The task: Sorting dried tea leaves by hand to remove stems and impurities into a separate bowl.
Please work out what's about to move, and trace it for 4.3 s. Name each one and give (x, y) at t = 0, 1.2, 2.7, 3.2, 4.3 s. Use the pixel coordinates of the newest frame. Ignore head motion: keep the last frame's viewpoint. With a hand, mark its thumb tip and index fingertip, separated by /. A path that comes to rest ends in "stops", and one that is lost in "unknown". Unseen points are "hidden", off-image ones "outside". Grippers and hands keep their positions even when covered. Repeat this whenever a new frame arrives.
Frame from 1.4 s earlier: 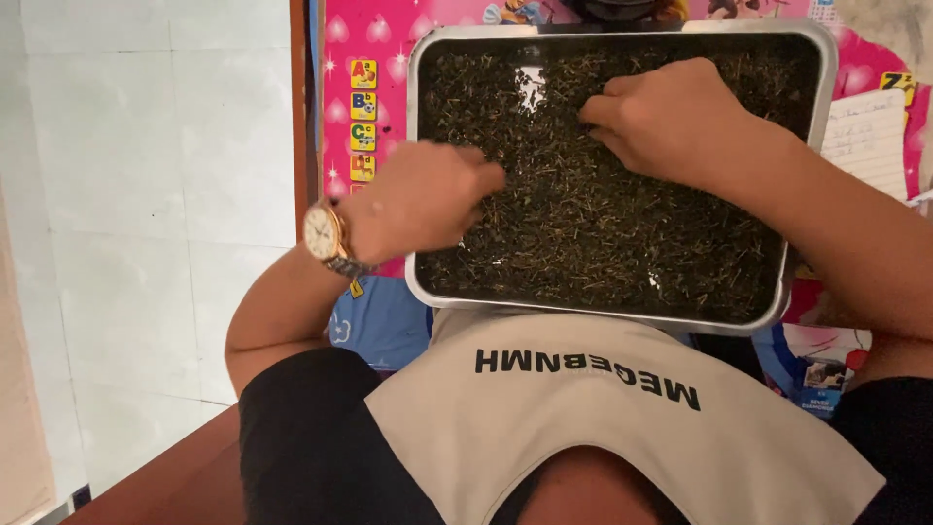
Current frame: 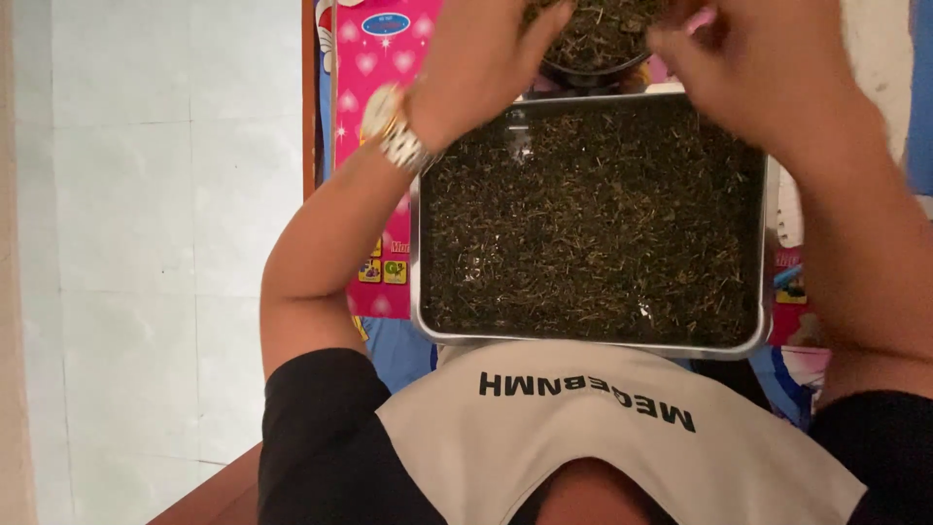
loose dried tea leaves: (590, 226) (587, 204) (583, 224) stops

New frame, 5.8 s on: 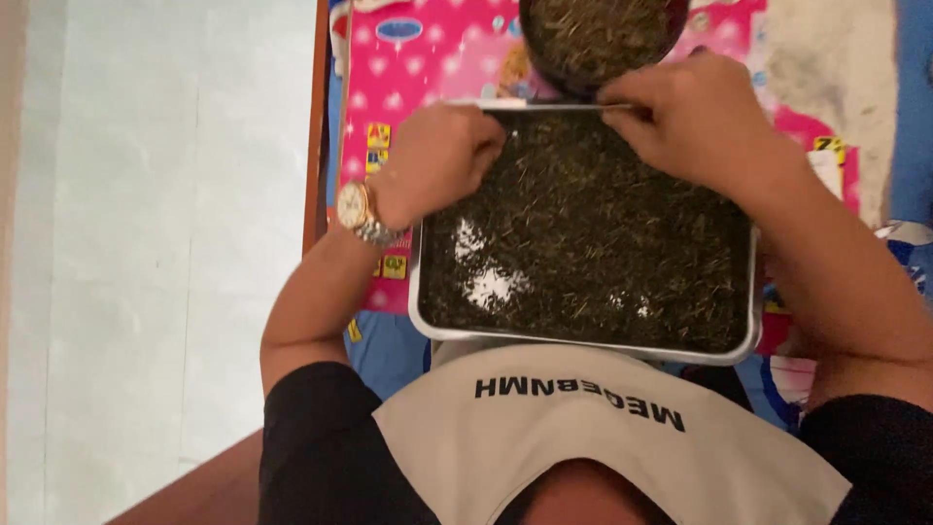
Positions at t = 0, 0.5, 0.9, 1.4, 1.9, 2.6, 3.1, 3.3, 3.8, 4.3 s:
left hand: (493, 139)/(496, 154) (525, 168)/(514, 160) (529, 174)/(531, 168) (608, 55)/(605, 36) (559, 187)/(560, 173) (559, 173)/(560, 167) (559, 151)/(551, 149) (562, 148)/(559, 146) (594, 46)/(601, 32) (559, 179)/(559, 148)
right hand: (611, 113)/(603, 91) (611, 195)/(613, 179) (583, 196)/(589, 170) (588, 178)/(593, 174) (594, 171)/(607, 176) (601, 113)/(607, 107) (591, 182)/(604, 156) (595, 178)/(597, 168) (592, 161)/(594, 154) (596, 172)/(600, 163)

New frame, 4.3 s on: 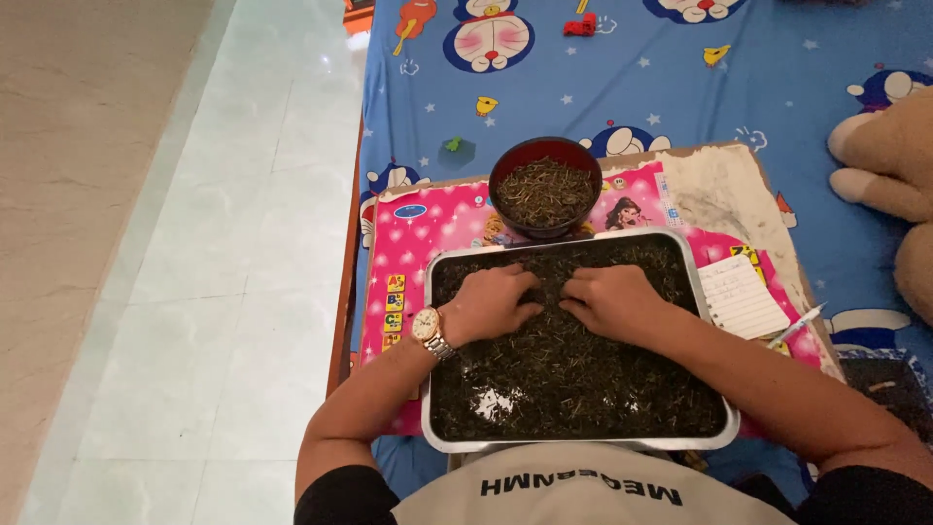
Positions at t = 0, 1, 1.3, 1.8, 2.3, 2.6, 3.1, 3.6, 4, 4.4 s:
left hand: (537, 309)/(534, 287) (536, 291)/(536, 278) (536, 287)/(534, 277) (533, 287)/(531, 277) (536, 306)/(537, 290) (541, 306)/(537, 291) (530, 302)/(531, 296) (531, 285)/(530, 283) (530, 289)/(532, 285) (490, 284)/(492, 286)
right hand: (565, 301)/(568, 294) (558, 290)/(559, 289) (561, 284)/(555, 282) (545, 204)/(538, 187) (558, 313)/(559, 296) (554, 305)/(553, 296) (555, 306)/(553, 296) (555, 289)/(556, 290) (565, 269)/(548, 266) (565, 232)/(564, 227)

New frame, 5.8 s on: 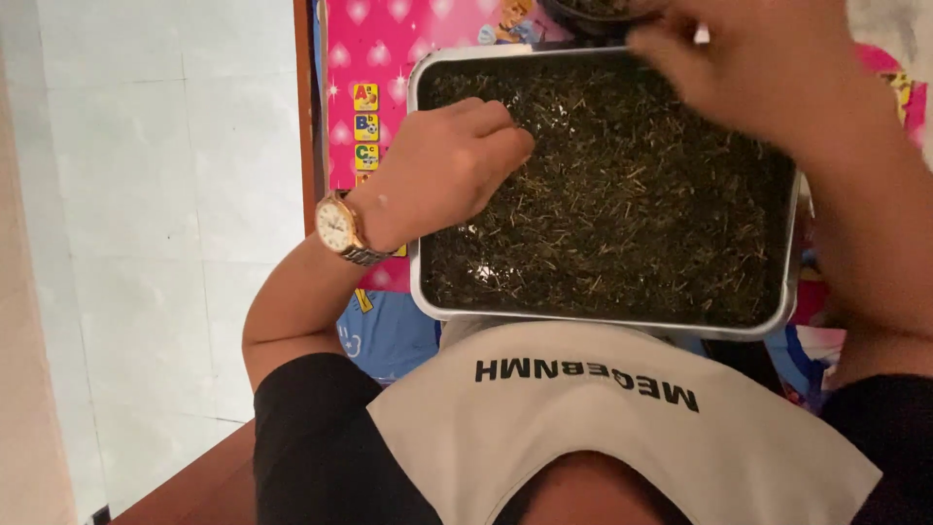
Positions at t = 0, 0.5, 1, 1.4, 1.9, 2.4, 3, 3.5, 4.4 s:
left hand: (517, 144)/(516, 149) (594, 5)/outside (525, 81)/(514, 86) (557, 66)/(535, 54) (545, 152)/(549, 139) (560, 192)/(556, 157) (572, 166)/(549, 165) (554, 183)/(548, 159) (560, 223)/(557, 184)
right hand: (645, 40)/(664, 33) (637, 107)/(651, 106) (622, 89)/(655, 103) outside (601, 155)/(594, 138) (608, 183)/(608, 149) (765, 198)/(771, 159) outside outside

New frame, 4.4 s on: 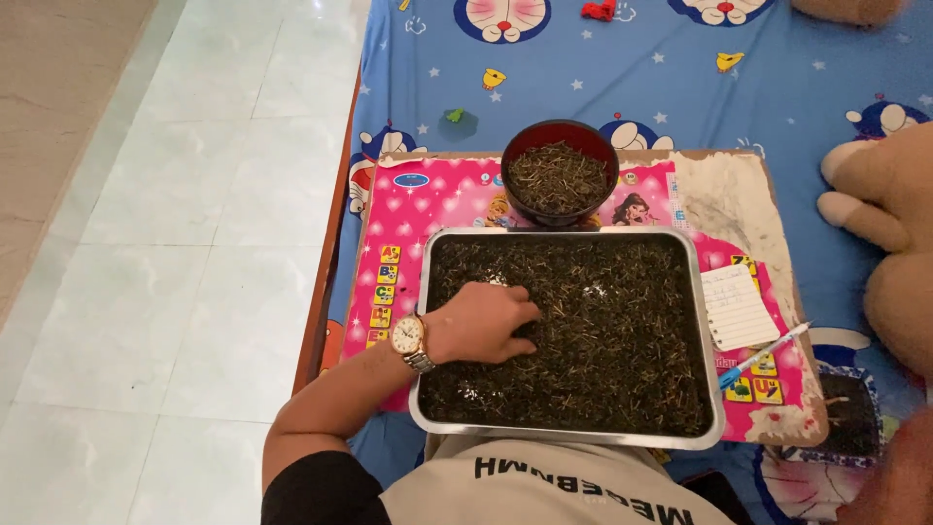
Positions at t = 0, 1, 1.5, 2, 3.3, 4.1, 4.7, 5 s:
left hand: (533, 350)/(528, 321) (522, 290)/(529, 286) (518, 286)/(519, 284) (521, 288)/(521, 284) (552, 227)/(545, 230) (530, 265)/(526, 265) (517, 224)/(511, 227) (505, 348)/(517, 292)
right hand: (861, 257)/(835, 157) (599, 252)/(593, 243) (561, 319)/(561, 303) (565, 310)/(570, 302) (586, 214)/(599, 220) (570, 290)/(565, 287) unknown

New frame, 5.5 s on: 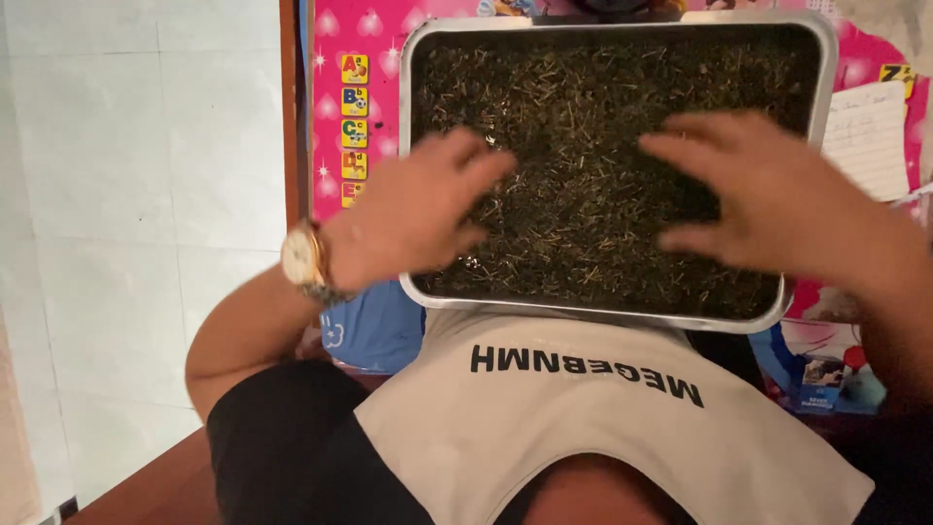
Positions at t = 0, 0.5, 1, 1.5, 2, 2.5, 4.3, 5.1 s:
left hand: (484, 224)/(514, 159) (550, 176)/(587, 132) (536, 98)/(542, 100) (528, 87)/(525, 89) (566, 15)/(553, 29) (503, 83)/(502, 78) (497, 70)/(491, 83) (522, 113)/(527, 111)
right hand: (663, 246)/(639, 132) (648, 194)/(593, 91) (613, 155)/(605, 132) (580, 121)/(576, 99) (553, 154)/(547, 146) (562, 152)/(586, 167) (592, 30)/(584, 30) (621, 6)/(620, 15)

